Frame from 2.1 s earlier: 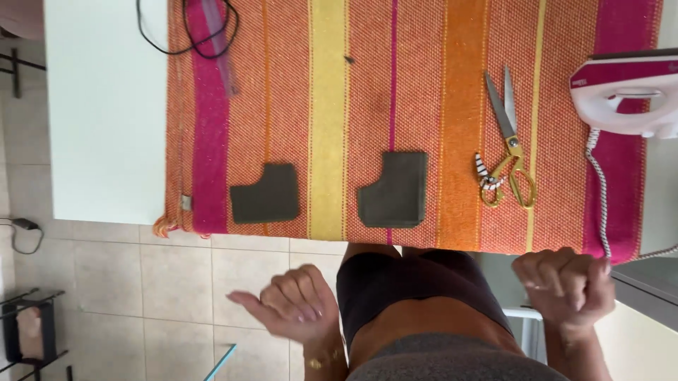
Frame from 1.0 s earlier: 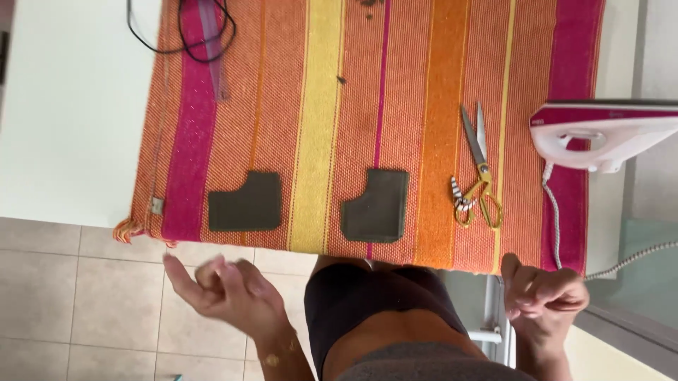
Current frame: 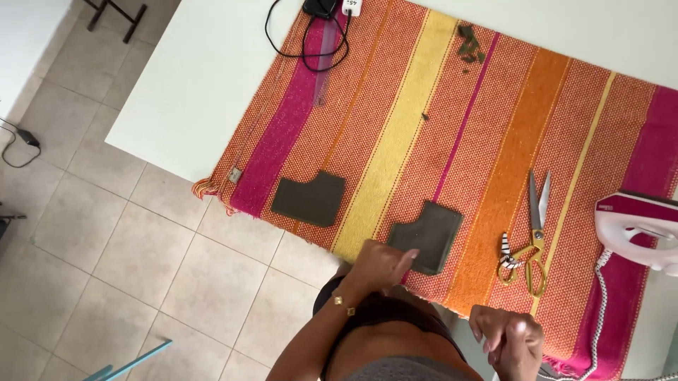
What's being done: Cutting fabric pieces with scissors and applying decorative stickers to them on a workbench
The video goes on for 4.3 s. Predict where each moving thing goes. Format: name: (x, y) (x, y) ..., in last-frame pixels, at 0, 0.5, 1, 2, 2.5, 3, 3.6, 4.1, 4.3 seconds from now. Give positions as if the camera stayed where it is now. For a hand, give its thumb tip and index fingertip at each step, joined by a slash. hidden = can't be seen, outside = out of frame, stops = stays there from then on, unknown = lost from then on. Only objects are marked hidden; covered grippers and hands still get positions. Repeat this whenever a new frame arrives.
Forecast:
dark olive fabric pocket with curved cutout: (311, 199) (311, 199) (311, 199) (311, 199) (343, 189) (513, 280) (463, 242) stops
dark olive fabric pocket with curved cutout: (428, 238) (428, 238) (428, 238) (428, 238) (428, 238) (431, 240) (390, 214) (387, 207) (387, 207)
left hand: (413, 253)/(391, 278) (333, 203)/(341, 245) (406, 227)/(395, 251) (283, 328)/(281, 325) (329, 263)/(331, 253) (401, 234)/(396, 219) (368, 213)/(361, 212) (367, 192)/(366, 191) (352, 192)/(352, 186)
right hand: (514, 319)/(495, 342) (485, 283)/(477, 313) (483, 276)/(474, 306) (371, 194)/(373, 179) (379, 183)/(382, 180) (524, 314)/(527, 316) (478, 273)/(483, 274) (465, 272)/(475, 266) (507, 277)/(498, 284)

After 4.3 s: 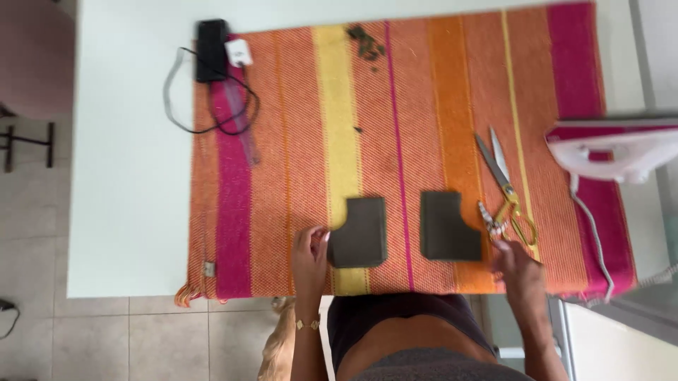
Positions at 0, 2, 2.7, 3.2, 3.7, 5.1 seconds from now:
dark olive fabric pocket with curved cutout: (360, 234) hidden hidden hidden hidden (339, 194)
smaller folded olive fabric rectangle: hidden outside outside outside outside (382, 362)
larger olive fabric rectangle: hidden outside outside outside outside (371, 360)
left hand: (323, 236)/(321, 229) outside outside outside outside (331, 313)/(340, 308)
right hand: (495, 245)/(492, 254) outside outside outside outside (390, 361)/(391, 365)

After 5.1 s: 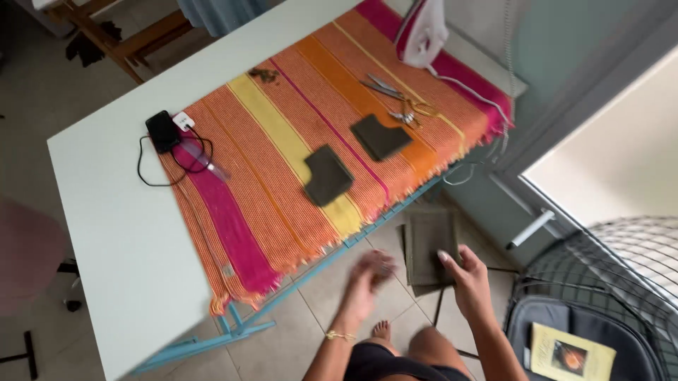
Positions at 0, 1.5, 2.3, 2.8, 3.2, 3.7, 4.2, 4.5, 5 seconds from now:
smaller folded olive fabric rectangle: (433, 246) (291, 83) (299, 47) (308, 64) (317, 67) (322, 72) (330, 77) (333, 83) (332, 75)
larger olive fabric rectangle: (427, 256) (284, 115) (294, 119) stops
left hand: (377, 255)/(382, 251) (299, 110)/(297, 109) (308, 91)/(299, 74) (306, 83)/(303, 80) (311, 76)/(310, 70) (312, 76)/(311, 66) (327, 87)/(321, 79) (330, 106)/(327, 105) (327, 108)/(323, 105)
right hand: (442, 253)/(446, 257) (319, 106)/(307, 100) (316, 76)/(308, 63) (322, 75)/(320, 71) (319, 82)/(317, 79) (325, 88)/(322, 87) (326, 84)/(319, 75) (325, 86)/(324, 83) (323, 81)/(322, 80)

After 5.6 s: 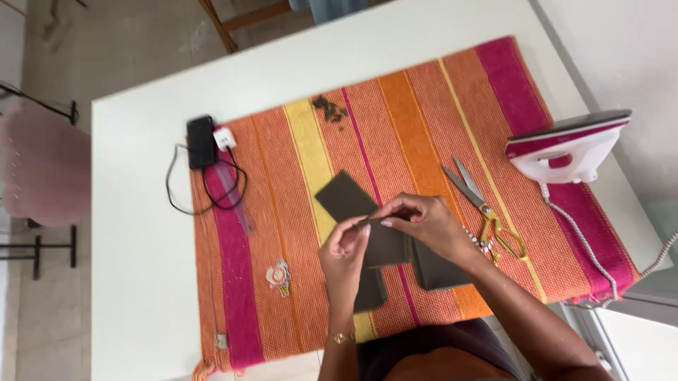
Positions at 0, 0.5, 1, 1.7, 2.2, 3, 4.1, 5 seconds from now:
smaller folded olive fabric rectangle: (385, 242) (386, 233) (388, 230) (391, 221) (407, 242) (405, 188) (398, 178) (398, 178)
orange lion sticker: (278, 275) (278, 275) (278, 275) (278, 275) (278, 275) (278, 275) (338, 263) (362, 284)
black and white zebra sticker: hidden hidden hidden hidden hidden hidden (278, 270) (294, 271)
left hand: (369, 229)/(364, 219) (359, 240)/(362, 243) (366, 241)/(371, 238) (390, 248)/(384, 244) (401, 251)/(392, 240) (393, 227)/(384, 213) (331, 268)/(336, 257) (297, 277)/(289, 265)
right hand: (383, 223)/(381, 213) (399, 216)/(403, 209) (396, 222)/(394, 203) (416, 240)/(418, 233) (403, 256)/(404, 243) (386, 173)/(386, 169) (352, 265)/(350, 257) (363, 259)/(363, 252)

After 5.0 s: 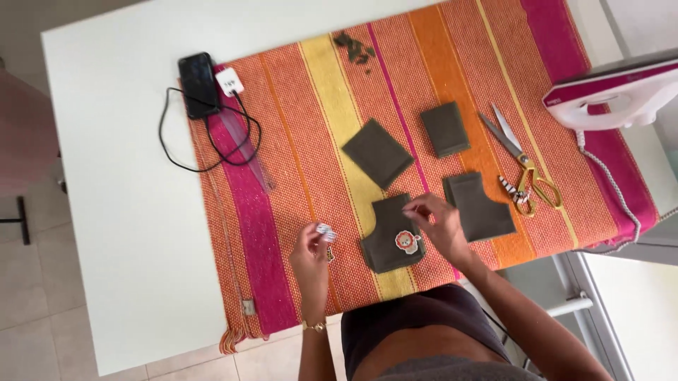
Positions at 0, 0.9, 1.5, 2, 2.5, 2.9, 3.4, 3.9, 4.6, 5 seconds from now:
black and white zebra sticker: (325, 232) (403, 148) (435, 139) stops
yellow giraffe sticker: (329, 254) (315, 252) (320, 250) (387, 229) (471, 174) (461, 198) (471, 115) (423, 94) (463, 199) (459, 197)
left hand: (328, 237)/(318, 226) (328, 246)/(308, 233) (327, 255)/(319, 247) (380, 231)/(380, 222) (363, 218)/(365, 208) (351, 224)/(354, 215) (329, 234)/(331, 224) (321, 258)/(321, 246) (332, 245)/(334, 235) (334, 248)/(335, 237)
right hand: (403, 216)/(402, 209) (410, 149)/(410, 140) (443, 139)/(448, 131) (394, 234)/(393, 231) (473, 181)/(474, 183) (466, 205)/(467, 208) (477, 118)/(477, 125) (426, 95)/(431, 94) (470, 202)/(470, 203) (466, 202)/(469, 203)

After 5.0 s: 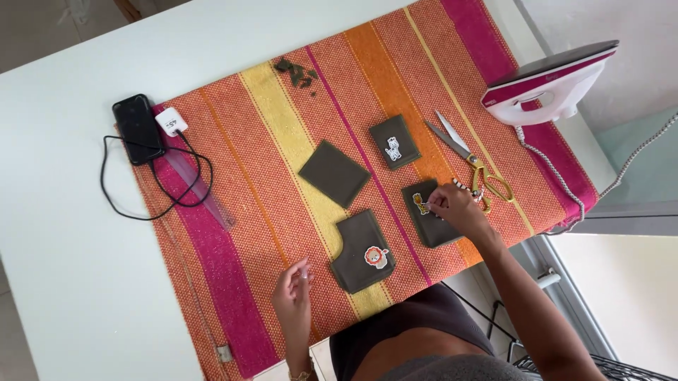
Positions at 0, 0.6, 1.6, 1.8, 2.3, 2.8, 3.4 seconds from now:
yellow giraffe sticker: (421, 203) (419, 203) (417, 205) (416, 205) (330, 174) stops
left hand: (306, 275)/(306, 264) (338, 180)/(290, 161) (333, 170)/(297, 149) (327, 172)/(289, 150) (322, 175)/(286, 161) (310, 199)/(287, 183) (316, 206)/(312, 187)
right hand: (428, 206)/(432, 207) (424, 209)/(426, 203) (422, 211)/(423, 204) (422, 210)/(423, 204) (340, 175)/(340, 170) (340, 173)/(351, 172) (349, 180)/(354, 172)

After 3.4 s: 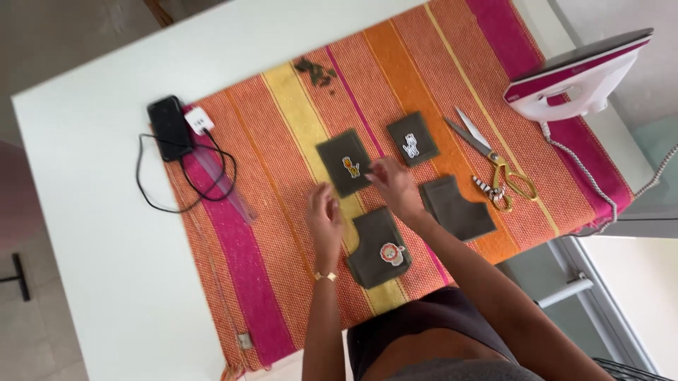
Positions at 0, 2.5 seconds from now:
right hand: (367, 177)/(373, 169) (512, 229)/(501, 231)

